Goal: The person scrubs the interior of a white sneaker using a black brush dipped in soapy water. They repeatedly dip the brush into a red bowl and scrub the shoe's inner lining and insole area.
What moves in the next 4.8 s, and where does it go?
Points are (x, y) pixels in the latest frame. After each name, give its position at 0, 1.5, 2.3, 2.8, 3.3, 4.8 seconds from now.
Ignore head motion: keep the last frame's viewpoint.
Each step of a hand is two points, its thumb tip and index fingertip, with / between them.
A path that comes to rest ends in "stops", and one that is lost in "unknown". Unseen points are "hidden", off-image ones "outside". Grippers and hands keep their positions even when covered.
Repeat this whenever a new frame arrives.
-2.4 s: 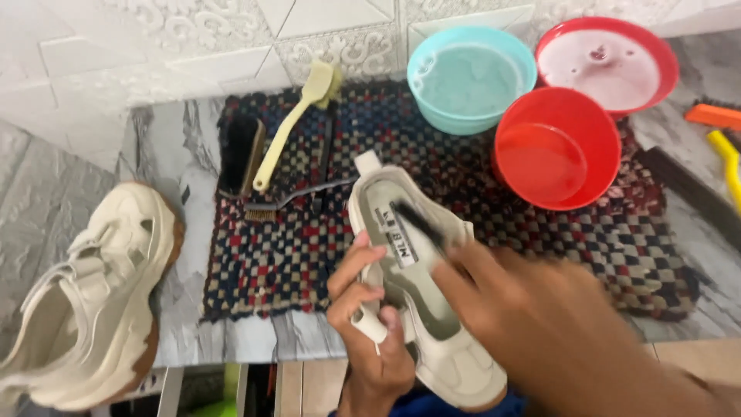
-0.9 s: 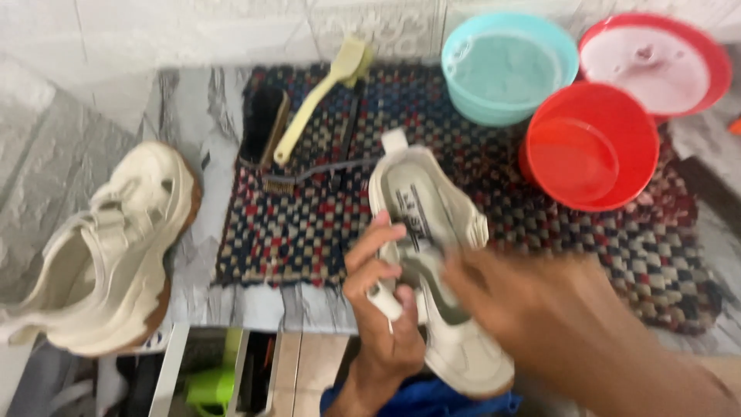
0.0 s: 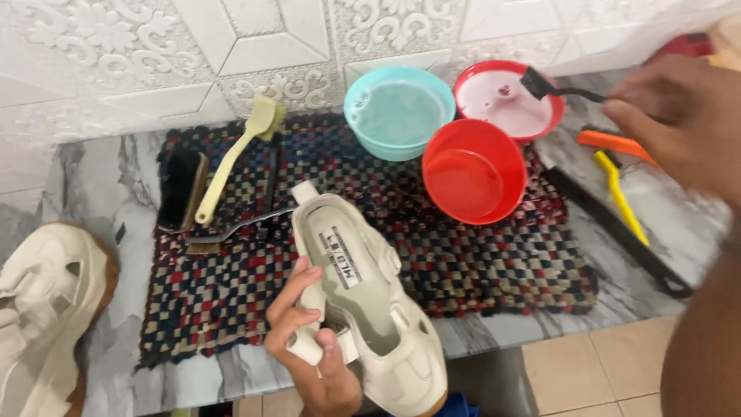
white sneaker: (365, 303) (358, 309) (358, 308) (357, 310) (351, 313) (336, 313)
small black brush: (585, 94) (430, 91) (527, 189) (523, 175) (526, 168) (358, 258)
left hand: (321, 331)/(315, 317) (313, 337)/(313, 321) (315, 336)/(313, 320) (315, 337)/(314, 322) (313, 337)/(313, 321) (304, 341)/(309, 320)
right hand: (602, 111)/(611, 108) (439, 89)/(440, 89) (534, 200)/(537, 194) (539, 187)/(534, 180) (551, 172)/(555, 170) (408, 308)/(380, 285)

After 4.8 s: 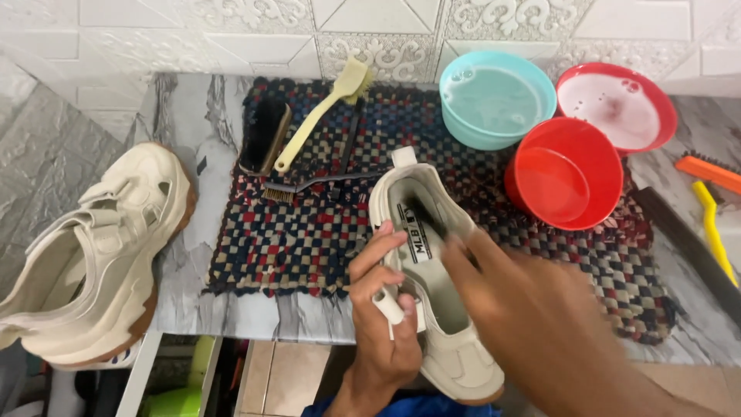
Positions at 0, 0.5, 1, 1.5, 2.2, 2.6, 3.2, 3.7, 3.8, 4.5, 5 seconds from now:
white sneaker: (433, 280) (435, 278) (433, 277) (437, 272) (440, 267) (432, 267) (450, 274) (472, 278) (471, 280) (452, 273) (450, 269)
small black brush: (442, 234) (448, 233) (436, 222) (431, 222) (468, 287) (448, 219) (443, 285) (469, 228) (479, 306) (442, 218) (449, 252)
left hand: (399, 299)/(402, 281) (403, 301)/(402, 283) (410, 300)/(411, 282) (410, 295)/(411, 279) (409, 295)/(409, 282) (411, 297)/(410, 280) (417, 295)/(415, 280) (426, 295)/(416, 283) (428, 294)/(420, 283) (421, 293)/(419, 278) (422, 293)/(421, 276)
right hand: (486, 294)/(463, 265) (493, 294)/(477, 288) (480, 276)/(461, 262) (467, 270)/(458, 279) (482, 300)/(486, 330) (472, 269)/(467, 284) (478, 302)/(467, 286) (492, 280)/(487, 276) (501, 325)/(496, 320) (481, 241)/(472, 258) (495, 278)/(481, 277)

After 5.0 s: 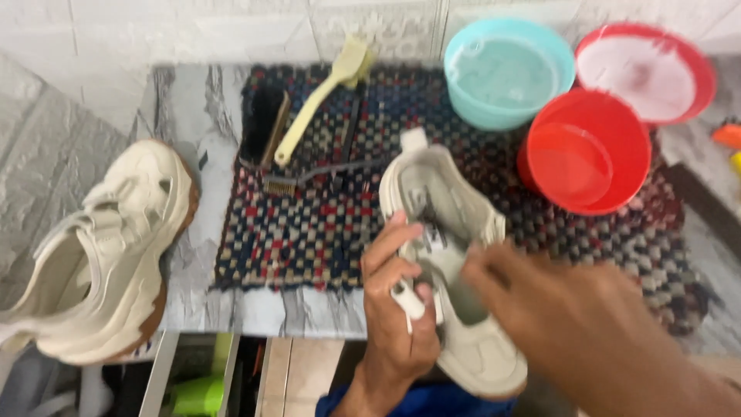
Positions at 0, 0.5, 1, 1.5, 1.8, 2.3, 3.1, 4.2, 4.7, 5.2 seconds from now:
white sneaker: (449, 266) (460, 280) (453, 274) (458, 269) (465, 271) (460, 282) (450, 272) (450, 268) (453, 279) (456, 275)
small black brush: (452, 246) (470, 215) (441, 230) (463, 239) (475, 241) (453, 209) (469, 258) (445, 261) (457, 284) (451, 205)
right hand: (501, 272)/(486, 272) (507, 239)/(494, 242) (488, 246)/(479, 247) (504, 274)/(497, 287) (509, 281)/(500, 296) (486, 255)/(481, 270) (512, 277)/(500, 277) (483, 303)/(461, 273) (494, 304)/(476, 295) (508, 237)/(480, 230)

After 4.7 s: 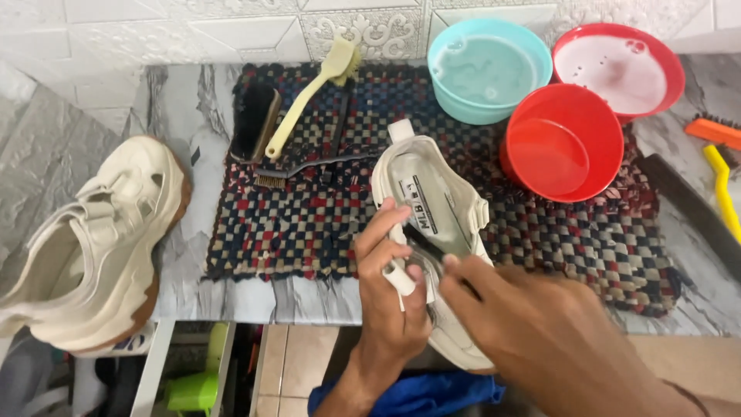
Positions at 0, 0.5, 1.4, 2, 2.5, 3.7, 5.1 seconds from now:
small black brush: (440, 257) (434, 181) (454, 223) (447, 260) (441, 200) (460, 190) (440, 203)
right hand: (475, 274)/(457, 267) (488, 211)/(462, 204) (488, 243)/(476, 235) (495, 270)/(474, 262) (495, 240)/(469, 223) (489, 223)/(470, 212) (488, 258)/(457, 227)

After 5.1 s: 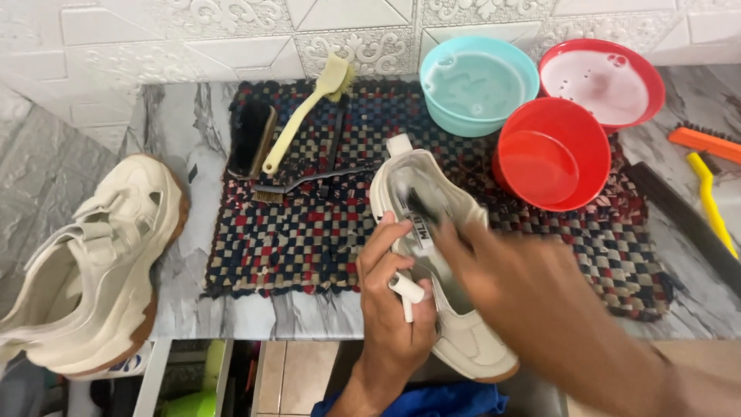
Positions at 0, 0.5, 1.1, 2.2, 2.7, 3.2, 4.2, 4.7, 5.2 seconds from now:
white sneaker: (438, 262) (437, 261) (435, 262) (437, 249) (450, 256) (441, 283) (372, 251) (351, 255) (350, 253)
small black brush: (438, 222) (460, 229) (428, 212) (448, 260) (454, 275) (580, 267) (433, 236) (418, 220) (398, 222)
left hand: (420, 283)/(413, 264) (419, 279)/(411, 263) (420, 286)/(410, 261) (421, 285)/(413, 262) (421, 285)/(414, 264) (392, 273)/(397, 244) (319, 252)/(315, 208) (250, 263)/(288, 231) (239, 265)/(283, 230)
right hand: (486, 276)/(455, 245) (501, 269)/(476, 251) (464, 248)/(448, 232) (479, 296)/(449, 259) (495, 334)/(474, 288) (631, 295)/(597, 259) (511, 249)/(441, 219) (467, 239)/(408, 226) (455, 249)/(380, 237)

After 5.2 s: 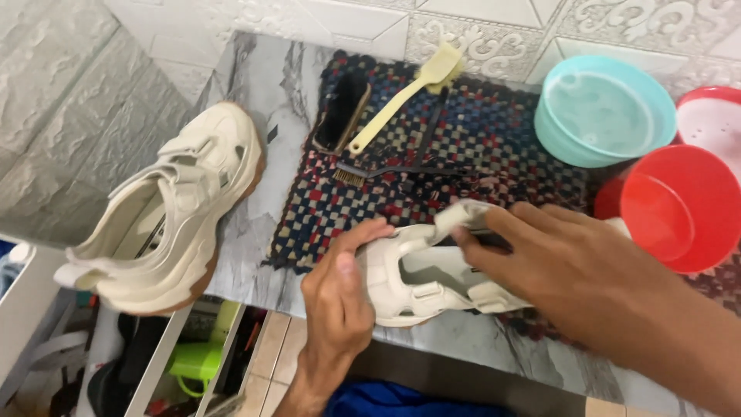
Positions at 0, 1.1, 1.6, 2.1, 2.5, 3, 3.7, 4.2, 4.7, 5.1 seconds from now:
white sneaker: (461, 269) (474, 297) (479, 311) (495, 323) (486, 315) (475, 314) stops
small black brush: (492, 240) (472, 276) (474, 282) (623, 243) outside outside outside (737, 94) outside outside
left hand: (343, 253)/(382, 222) (390, 168)/(434, 183) (403, 164)/(444, 186) (393, 166)/(439, 192) (398, 167)/(440, 197) stops
right hand: (549, 285)/(471, 252) (516, 339)/(487, 299) (513, 323)/(469, 297) (630, 293)/(622, 305) outside outside outside outside outside outside

